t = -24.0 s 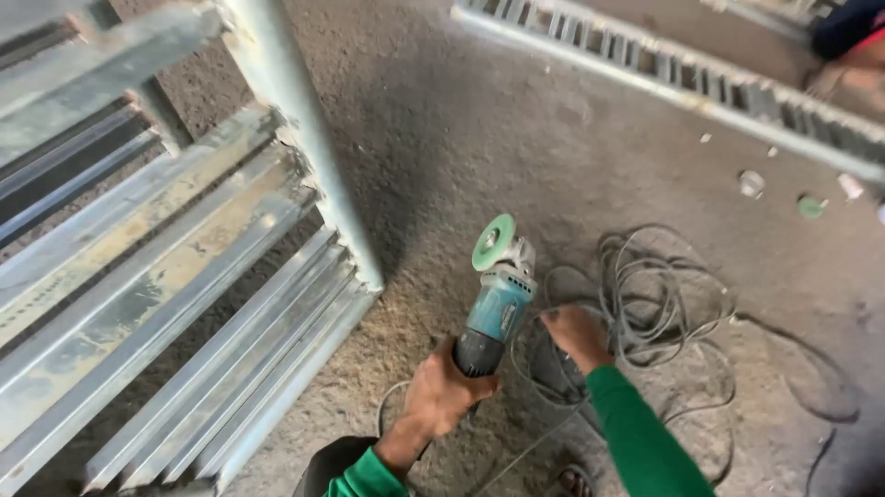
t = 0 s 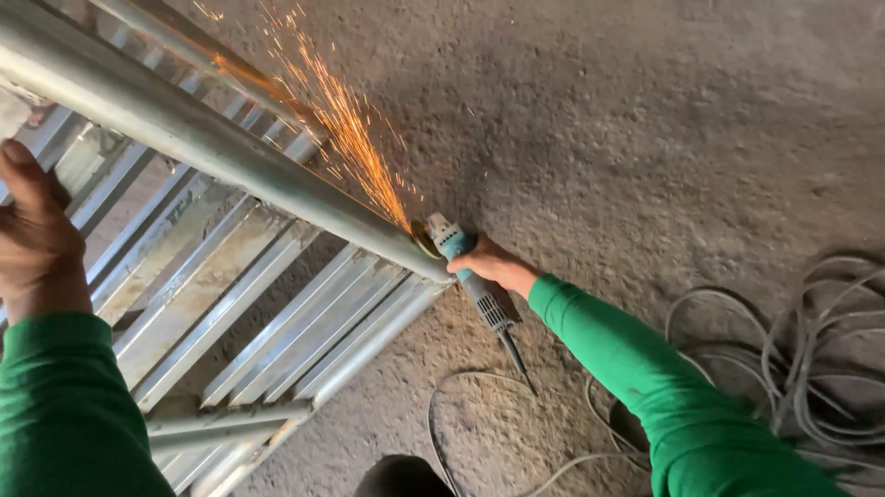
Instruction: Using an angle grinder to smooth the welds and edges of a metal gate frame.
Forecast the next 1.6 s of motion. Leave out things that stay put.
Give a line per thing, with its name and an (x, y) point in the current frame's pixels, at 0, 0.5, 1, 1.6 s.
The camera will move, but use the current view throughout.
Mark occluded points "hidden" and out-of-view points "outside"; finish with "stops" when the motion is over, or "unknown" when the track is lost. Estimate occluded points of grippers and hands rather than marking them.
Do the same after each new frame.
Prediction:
teal corded angle grinder: (465, 268) (455, 242) (469, 260) (459, 260)

